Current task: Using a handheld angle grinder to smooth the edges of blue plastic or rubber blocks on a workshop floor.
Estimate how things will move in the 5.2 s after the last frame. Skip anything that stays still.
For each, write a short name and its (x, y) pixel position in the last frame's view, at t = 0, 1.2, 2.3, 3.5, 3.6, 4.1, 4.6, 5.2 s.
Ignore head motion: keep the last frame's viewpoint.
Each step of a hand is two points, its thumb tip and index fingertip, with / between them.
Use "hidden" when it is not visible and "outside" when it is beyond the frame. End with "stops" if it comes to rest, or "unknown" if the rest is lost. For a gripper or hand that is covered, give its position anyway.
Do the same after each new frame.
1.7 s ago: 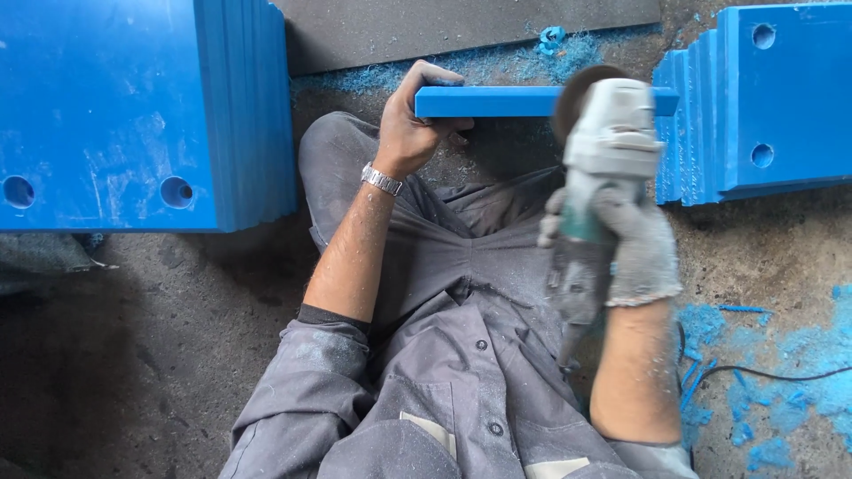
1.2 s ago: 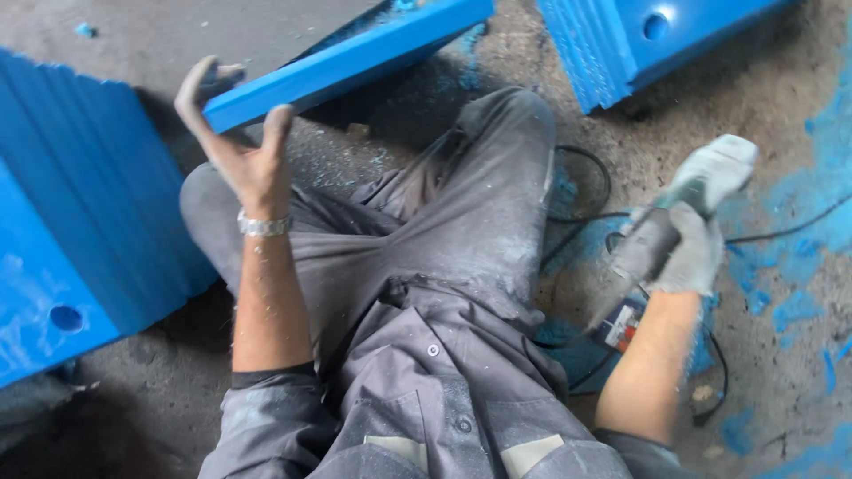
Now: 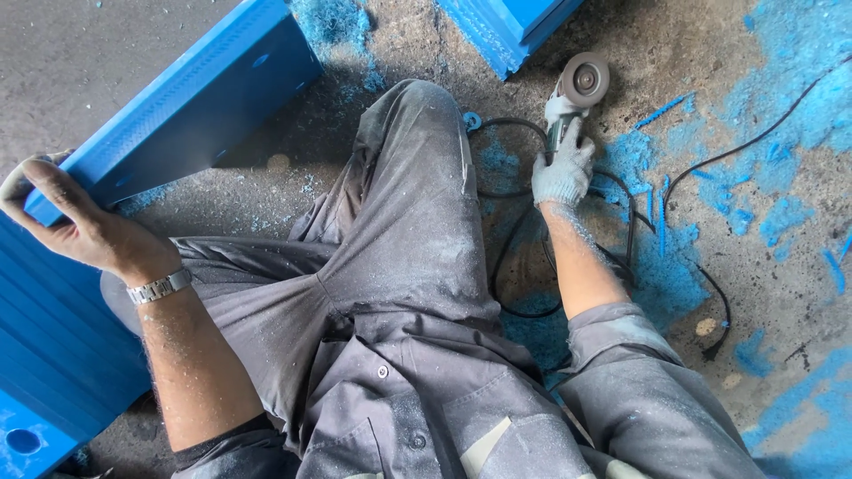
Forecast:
white and green angle grinder: (567, 117) (479, 158) stops
blue plastic block with four holes: (186, 113) (207, 203) outside outside stops
blue plastic block with four holes: (535, 13) (535, 13) (535, 13) (535, 13) (535, 13) outside (351, 83) (291, 171)
left hand: (53, 184)/(31, 174) (217, 277)/(188, 261) outside (262, 215)/(262, 206) (274, 218)/(275, 209) (306, 211)/(308, 208) (330, 147)/(329, 151) (249, 225)/(270, 222)
right hand: (540, 158)/(584, 117) (373, 150)/(363, 153) outside/(39, 333) (373, 118)/(397, 92) (395, 101)/(422, 64) (440, 88)/(454, 38) (366, 230)/(357, 176) (409, 87)/(409, 77)

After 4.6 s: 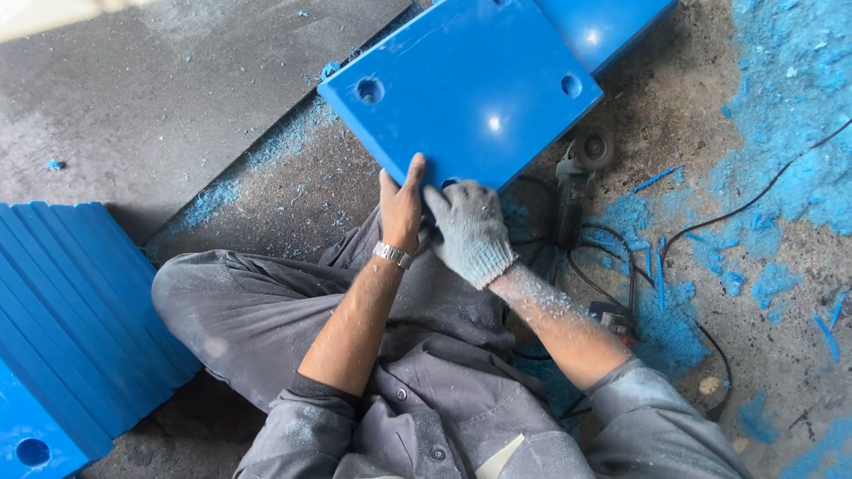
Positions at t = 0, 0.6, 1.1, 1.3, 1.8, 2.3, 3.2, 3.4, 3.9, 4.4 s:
white and green angle grinder: (575, 189) (575, 189) (575, 189) (575, 189) (575, 189) (575, 189) (575, 189) (575, 189) (575, 189) (591, 171)
blue plastic block with four holes: (463, 96) (399, 169) (354, 166) (339, 160) (327, 152) (336, 161) (368, 115) (326, 152) (327, 154) (291, 171)
left hand: (416, 159)/(406, 165) (322, 235)/(338, 234) (241, 242)/(261, 240) (206, 248)/(236, 226) (201, 263)/(221, 227) (205, 265)/(226, 229) (264, 227)/(255, 206) (301, 233)/(274, 220) (267, 227)/(199, 225) (258, 228)/(186, 234)
right hand: (444, 239)/(441, 186) (485, 107)/(483, 99) (411, 87)/(414, 85) (396, 67)/(408, 69) (235, 251)/(219, 198) (353, 100)/(373, 102) (200, 172)/(251, 166) (134, 285)/(191, 234) (340, 101)/(374, 93) (566, 221)/(587, 217)

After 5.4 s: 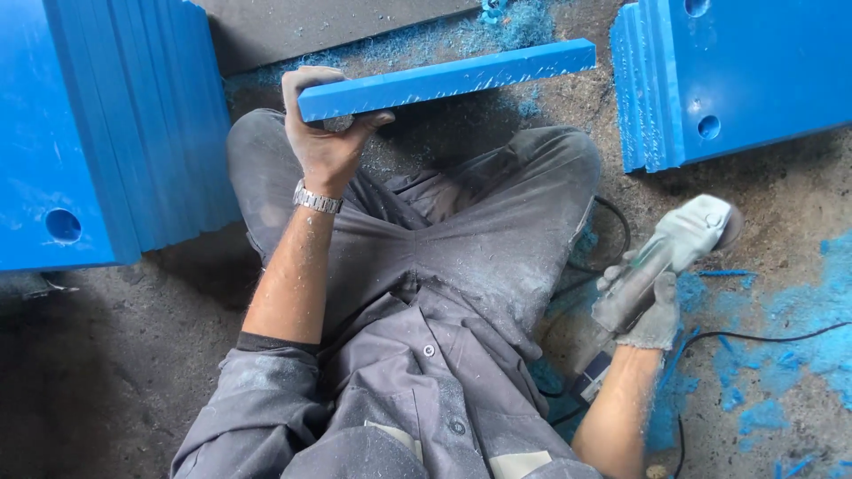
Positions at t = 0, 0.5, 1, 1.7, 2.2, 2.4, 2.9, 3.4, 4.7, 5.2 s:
white and green angle grinder: (662, 262) (667, 188) (638, 164) (588, 164) (567, 171) (654, 165) (607, 165) (402, 196) (394, 205) (412, 197)
blue plastic block with four holes: (449, 80) (447, 94) (444, 95) (436, 94) (436, 92) (443, 90) (442, 94) (447, 92) (458, 85) (448, 85)
right hand: (668, 281)/(633, 258) (683, 228)/(648, 178) (629, 196)/(620, 139) (564, 199)/(575, 142) (550, 201)/(554, 149) (656, 188)/(635, 154) (607, 191)/(591, 142) (396, 240)/(403, 191) (384, 243)/(398, 194) (401, 237)/(412, 188)

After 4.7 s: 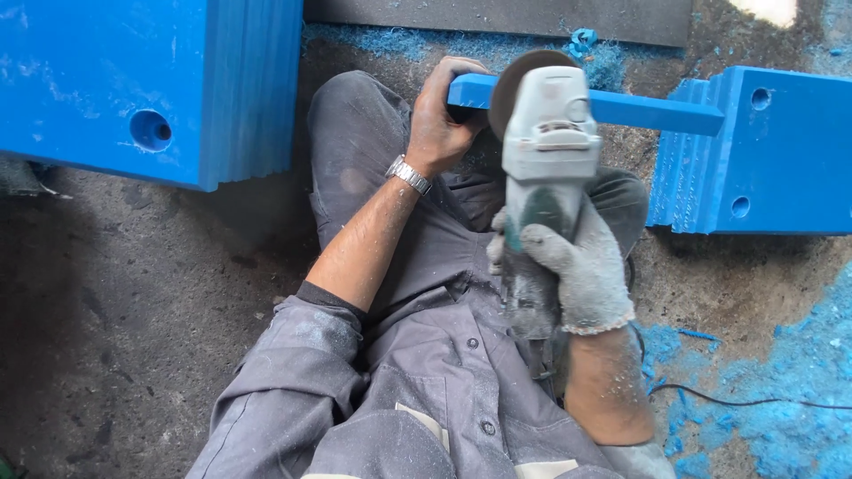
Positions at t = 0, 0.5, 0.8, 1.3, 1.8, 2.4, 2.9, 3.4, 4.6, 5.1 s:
white and green angle grinder: (543, 200) (568, 197) (565, 214) (540, 234) (677, 233) (711, 322) (707, 321) (696, 292) (699, 209) (702, 206)
blue plastic block with four holes: (592, 106) (585, 104) (585, 101) (585, 118) (567, 122) (607, 93) (558, 55) (587, 103) (558, 112) (557, 111)
left hand: (495, 113)/(481, 75) (504, 117)/(482, 75) (500, 115)/(479, 73) (499, 122)/(481, 86) (490, 128)/(469, 88) (570, 84)/(607, 40) (654, 35)/(638, 22) (486, 96)/(494, 64) (465, 114)/(453, 78) (463, 115)/(454, 79)
right hand: (528, 233)/(527, 190) (549, 231)/(546, 188) (546, 249)/(547, 203) (540, 257)/(515, 212) (694, 229)/(646, 205) (754, 315)/(721, 291) (744, 318)/(708, 291) (712, 303)/(684, 268) (710, 203)/(691, 186) (708, 201)/(695, 176)

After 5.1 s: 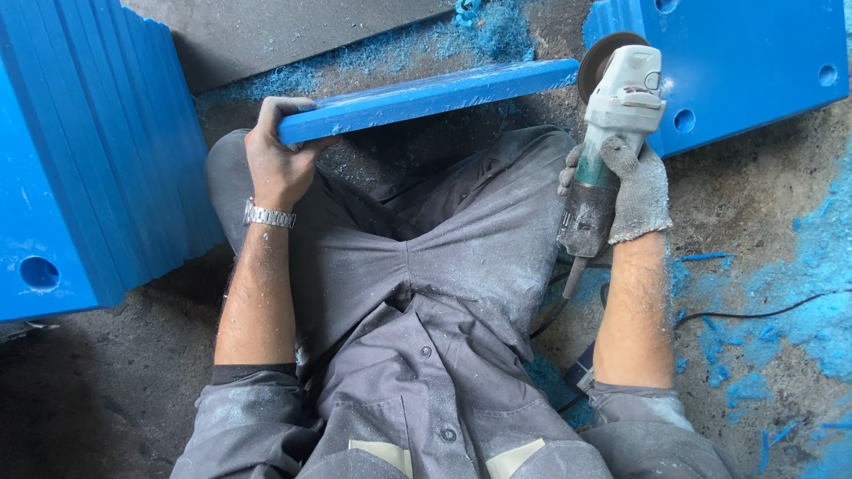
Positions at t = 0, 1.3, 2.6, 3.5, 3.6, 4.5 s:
white and green angle grinder: (607, 149) (584, 156) (447, 176) (437, 168) (431, 167) (337, 180)
blue plastic block with four holes: (430, 100) (425, 102) (423, 96) (409, 86) (401, 87) (431, 84)
left hand: (338, 138)/(308, 109) (335, 139)/(306, 109) (334, 132)/(307, 106) (320, 123)/(295, 92) stops
right hand: (604, 145)/(596, 117) (585, 144)/(573, 123) (432, 180)/(439, 163) (428, 164)/(427, 148) (416, 167)/(422, 149) (324, 195)/(331, 175)

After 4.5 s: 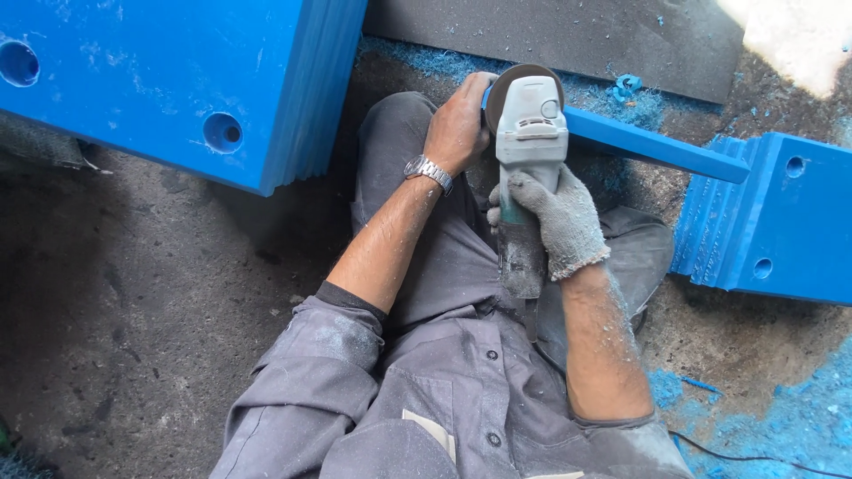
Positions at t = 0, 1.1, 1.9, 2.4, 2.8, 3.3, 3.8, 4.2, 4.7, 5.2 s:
white and green angle grinder: (526, 173) (578, 205) (746, 269) (697, 347) (677, 363) (690, 365) (695, 319) (684, 316) (676, 293) (560, 219)
blue plastic block with four holes: (612, 134) (612, 135) (602, 143) (617, 146) (567, 138) (697, 142) (624, 133) (629, 138) stops
left hand: (493, 118)/(495, 81) (498, 122)/(496, 83) (502, 129)/(495, 92) (588, 148)/(617, 117) (655, 175)/(669, 153) (632, 109)/(665, 76) (548, 136)/(540, 91) (544, 134)/(522, 85) (544, 134)/(538, 90) (546, 135)/(539, 91)
right hand: (515, 180)/(514, 166) (579, 208)/(564, 187) (792, 251)/(737, 236) (730, 347)/(695, 321) (712, 372)/(678, 341) (706, 383)/(686, 336) (700, 332)/(682, 286) (688, 334)/(671, 288) (683, 308)/(666, 261) (551, 233)/(545, 202)

